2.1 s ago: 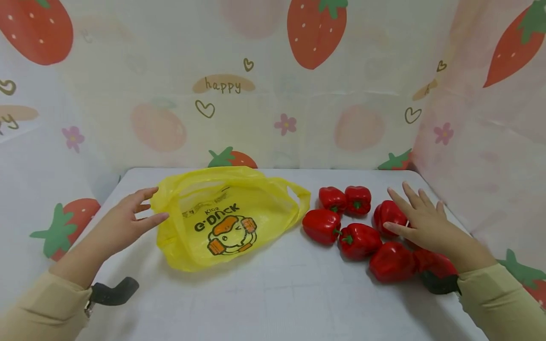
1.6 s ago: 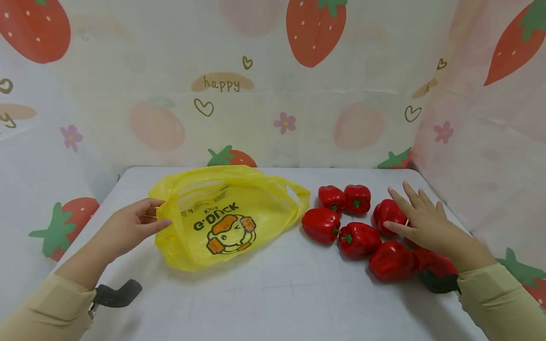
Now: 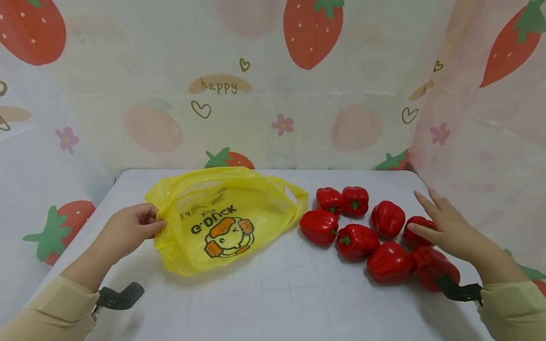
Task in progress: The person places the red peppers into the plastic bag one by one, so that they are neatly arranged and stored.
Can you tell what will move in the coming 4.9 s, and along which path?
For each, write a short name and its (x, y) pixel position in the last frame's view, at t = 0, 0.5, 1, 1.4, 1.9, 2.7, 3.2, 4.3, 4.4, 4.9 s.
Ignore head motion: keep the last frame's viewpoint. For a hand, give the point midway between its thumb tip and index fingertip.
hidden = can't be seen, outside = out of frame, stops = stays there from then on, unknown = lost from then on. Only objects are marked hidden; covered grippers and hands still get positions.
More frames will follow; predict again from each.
right hand: (399, 207) (415, 215) (422, 229) (421, 243) (422, 249) (422, 255) (425, 256) stops

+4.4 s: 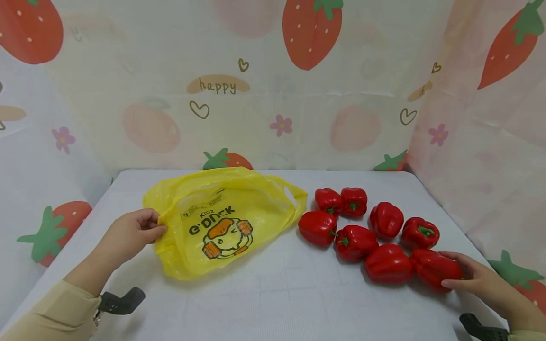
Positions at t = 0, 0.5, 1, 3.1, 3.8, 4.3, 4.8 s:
red bell pepper: (437, 271) (438, 270) (443, 261) (312, 201) (266, 203) (241, 208) (226, 209)
right hand: (423, 259) (425, 260) (432, 252) (311, 198) (268, 198) (246, 201) (230, 205)

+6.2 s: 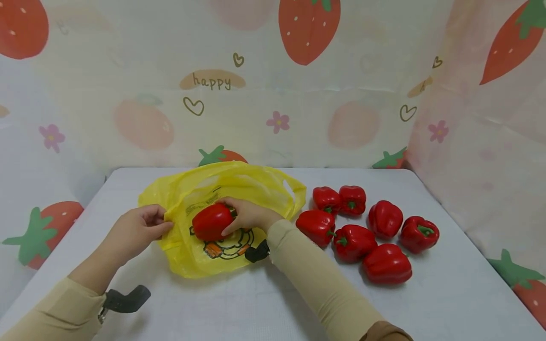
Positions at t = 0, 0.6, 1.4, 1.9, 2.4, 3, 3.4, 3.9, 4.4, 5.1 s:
right hand: (218, 214) (221, 210) (235, 201) (244, 199) (262, 200) (297, 199) (329, 205) (360, 219) (380, 237) (383, 252)

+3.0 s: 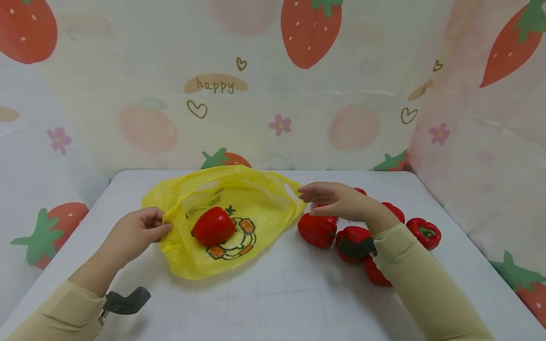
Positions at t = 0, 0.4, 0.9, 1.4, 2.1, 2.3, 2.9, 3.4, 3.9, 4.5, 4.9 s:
red bell pepper: (378, 270) (378, 270) (378, 270) (378, 270) (389, 268) (389, 268) (389, 266) (394, 260) (398, 249) (355, 229) (320, 218)
right hand: (299, 201) (331, 207) (361, 221) (382, 238) (385, 254) (384, 254) (385, 254) (390, 248) (393, 239) (359, 221) (329, 213)

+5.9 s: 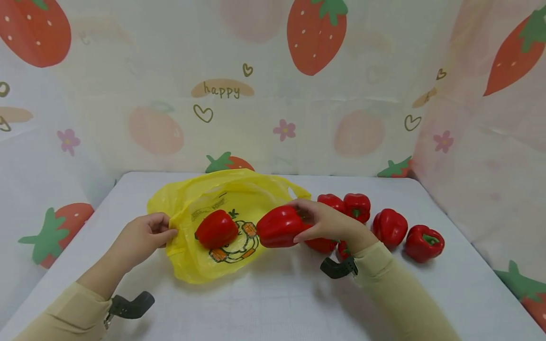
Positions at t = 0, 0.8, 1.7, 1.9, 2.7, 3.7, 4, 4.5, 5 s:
red bell pepper: (282, 226) (247, 233) (231, 237) (228, 237) (218, 230) (212, 227) (211, 233) (209, 228) (207, 225)
right hand: (284, 220) (253, 226) (239, 229) (236, 230) (226, 223) (219, 219) (216, 224) (215, 222) (213, 221)

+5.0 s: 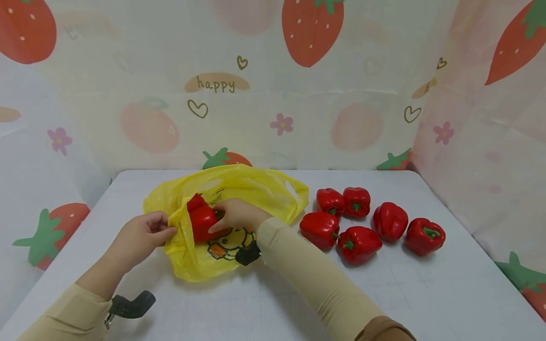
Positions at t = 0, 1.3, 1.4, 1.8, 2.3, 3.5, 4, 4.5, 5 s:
right hand: (210, 219) (208, 220) (208, 220) (213, 216) (222, 209) (284, 197) (321, 197) (348, 208) (354, 226)

